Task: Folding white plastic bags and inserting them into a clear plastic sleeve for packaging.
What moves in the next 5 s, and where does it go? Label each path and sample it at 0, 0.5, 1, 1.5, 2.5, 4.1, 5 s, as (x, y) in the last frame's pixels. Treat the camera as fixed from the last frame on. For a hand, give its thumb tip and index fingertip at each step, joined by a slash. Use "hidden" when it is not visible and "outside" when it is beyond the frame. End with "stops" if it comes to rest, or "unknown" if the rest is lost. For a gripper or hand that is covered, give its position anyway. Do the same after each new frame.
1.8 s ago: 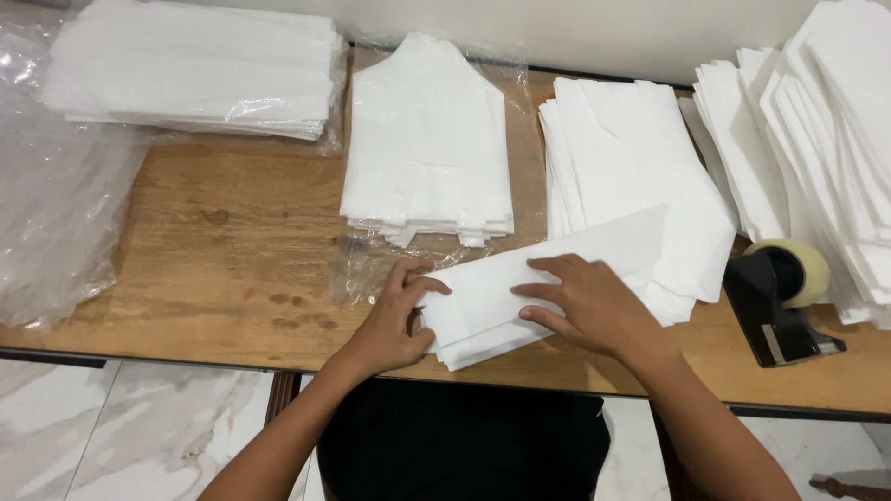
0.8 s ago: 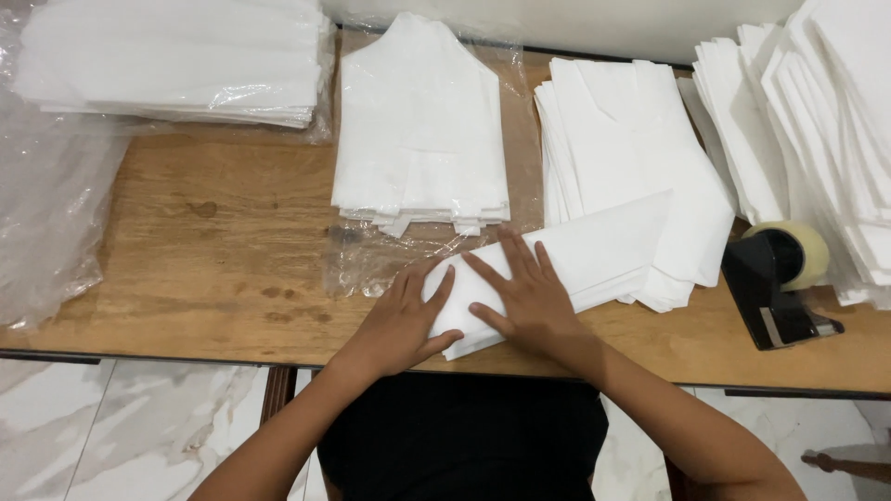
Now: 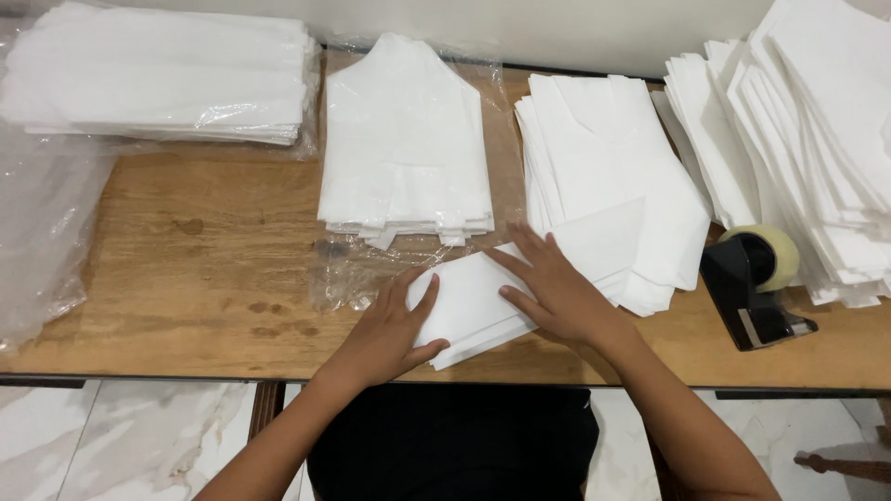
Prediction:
bundle of white bags: (529, 283) (524, 283) (498, 266) (497, 242) (436, 259) (530, 235) (536, 347)
left hand: (448, 343)/(439, 278) (447, 342)/(437, 277) (449, 345)/(415, 269) (472, 328)/(409, 278) (431, 241)/(426, 237) (529, 446)/(554, 359) (332, 248)/(341, 231)
right hand: (496, 288)/(484, 254) (552, 251)/(570, 208) (521, 344)/(495, 293) (525, 321)/(506, 280) (511, 322)/(515, 279) (477, 199)/(472, 226) (516, 310)/(502, 301)

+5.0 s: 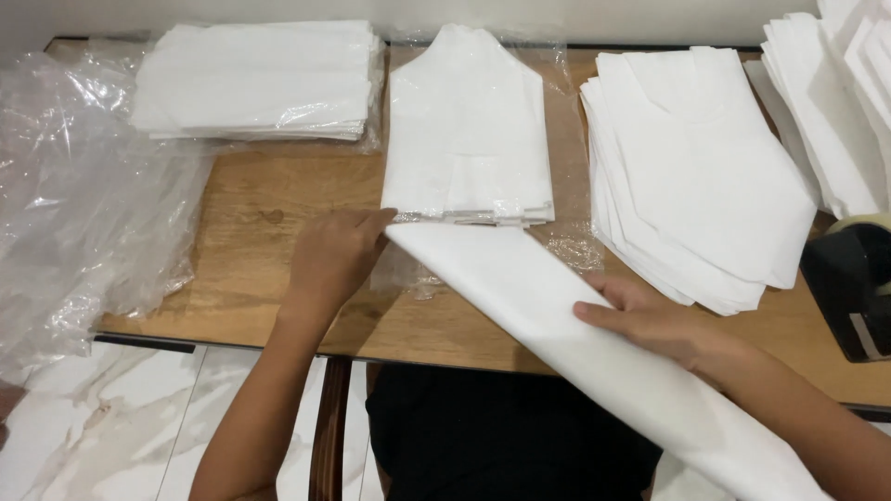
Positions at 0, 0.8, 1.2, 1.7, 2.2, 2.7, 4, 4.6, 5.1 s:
bundle of white bags: (592, 345) (584, 334) (589, 370) (551, 338) (540, 329) (516, 308) (491, 265) (484, 220) (475, 184)
left hand: (389, 239)/(398, 224) (458, 267)/(456, 258) (446, 211)/(445, 211) (469, 246)/(454, 258) (507, 252)/(447, 190) (450, 267)/(404, 197) (435, 260)/(429, 245) (429, 260)/(411, 231) (435, 251)/(410, 225)
right hand: (570, 306)/(557, 295) (559, 322)/(542, 268) (533, 296)/(506, 248) (518, 244)/(504, 189) (517, 226)/(545, 175) (521, 274)/(542, 197) (538, 256)/(555, 207) (536, 249)/(542, 224) (534, 259)/(544, 226)

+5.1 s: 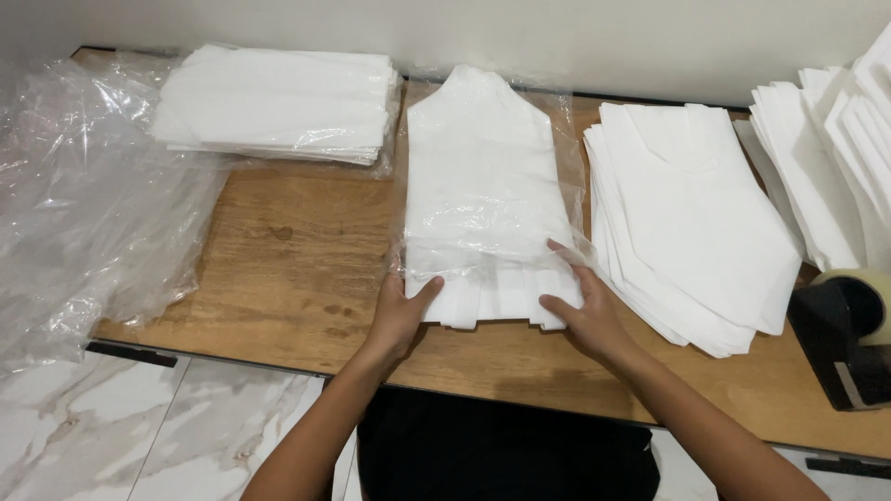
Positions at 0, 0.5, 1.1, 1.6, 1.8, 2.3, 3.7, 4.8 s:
bundle of white bags: (487, 216) (485, 203) (482, 193) (482, 189) (482, 188) (480, 183) (484, 177) (481, 166)
left hand: (445, 277)/(421, 250) (451, 279)/(423, 256) (459, 291)/(427, 261) (458, 291)/(426, 264) (461, 286)/(428, 260) (442, 285)/(440, 265) (490, 346)/(472, 304) (477, 318)/(454, 309)
right hand: (541, 290)/(550, 260) (540, 285)/(559, 254) (535, 291)/(557, 251) (544, 279)/(556, 251) (546, 276)/(551, 255) (540, 290)/(539, 275) (499, 328)/(517, 273) (499, 300)/(521, 268)

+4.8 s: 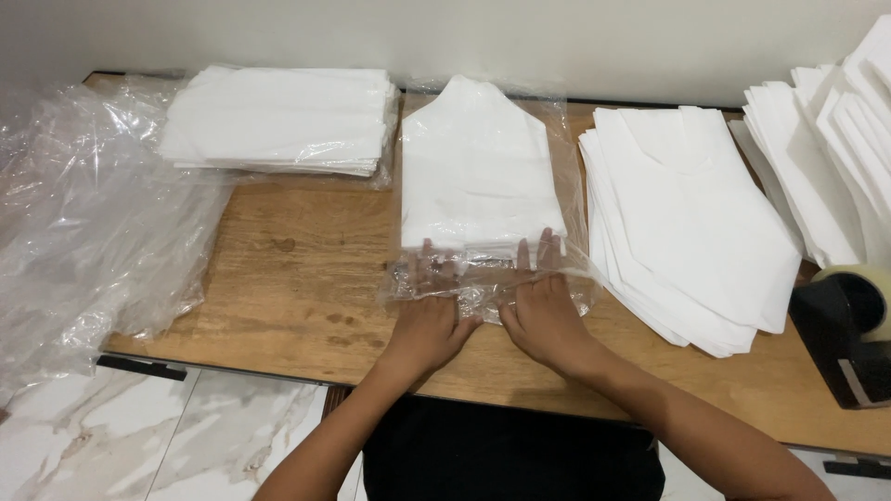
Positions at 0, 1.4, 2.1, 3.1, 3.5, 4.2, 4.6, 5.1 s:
left hand: (478, 322)/(456, 314) (459, 291)/(439, 276) (460, 290)/(397, 238) (458, 285)/(390, 240) (461, 274)/(419, 249) (454, 279)/(422, 254) (450, 283)/(432, 262) (462, 311)/(447, 319)
right hand: (498, 303)/(521, 271) (504, 283)/(545, 222) (500, 285)/(538, 229) (502, 297)/(546, 239) (503, 295)/(542, 246) (517, 292)/(547, 233) (505, 291)/(546, 218) (506, 289)/(531, 252)

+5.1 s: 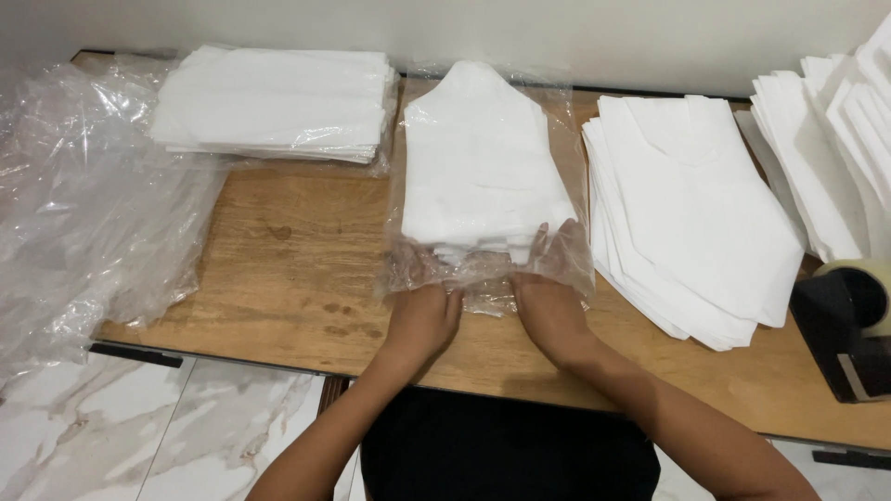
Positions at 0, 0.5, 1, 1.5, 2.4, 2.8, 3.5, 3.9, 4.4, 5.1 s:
bundle of white bags: (697, 207) (697, 207) (696, 215) (702, 209) (597, 246) (561, 249) (548, 263) (551, 270) (564, 288) (563, 306)
left hand: (461, 302)/(446, 310) (664, 230)/(662, 215) (665, 205)/(613, 165) (655, 179)/(636, 149) (494, 226)/(497, 195) (465, 236)/(467, 211) (416, 224)/(448, 235) (449, 274)/(436, 223) (463, 307)/(460, 267) (472, 320)/(460, 260)
right hand: (507, 280)/(533, 243) (682, 182)/(685, 174) (717, 181)/(762, 189) (734, 175)/(782, 156) (597, 197)/(591, 146) (535, 223)/(501, 135) (527, 233)/(502, 229) (501, 311)/(481, 276) (458, 348)/(457, 284) (607, 289)/(623, 247)

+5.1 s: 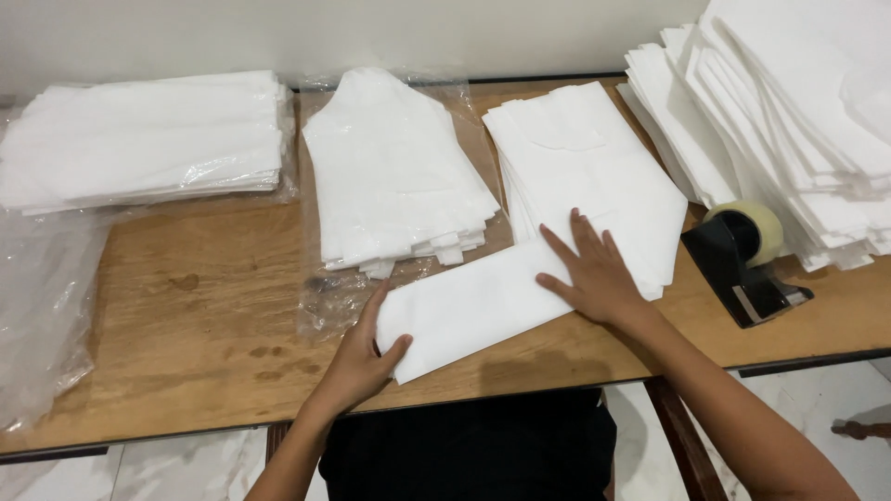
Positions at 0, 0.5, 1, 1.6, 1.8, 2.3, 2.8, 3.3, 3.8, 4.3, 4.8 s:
bundle of white bags: (494, 299) (501, 296) (498, 300) (498, 298) (498, 297) (499, 295) (494, 299) (492, 298) (492, 293) (485, 283) (494, 283)
left hand: (405, 336)/(384, 276) (410, 339)/(386, 278) (410, 340)/(386, 278) (411, 340)/(386, 279) (412, 338)/(388, 277) (408, 337)/(382, 277) (404, 341)/(379, 279) (403, 339)/(408, 295) (401, 340)/(406, 301) (397, 338)/(397, 294) (416, 374)/(388, 280)
right hand: (532, 274)/(541, 230) (469, 335)/(459, 277) (564, 261)/(560, 222) (522, 311)/(507, 263) (554, 278)/(557, 232) (551, 275)/(566, 225) (536, 304)/(529, 260) (535, 335)/(529, 259) (544, 300)/(552, 241) (553, 284)/(551, 249) (571, 254)/(589, 256)

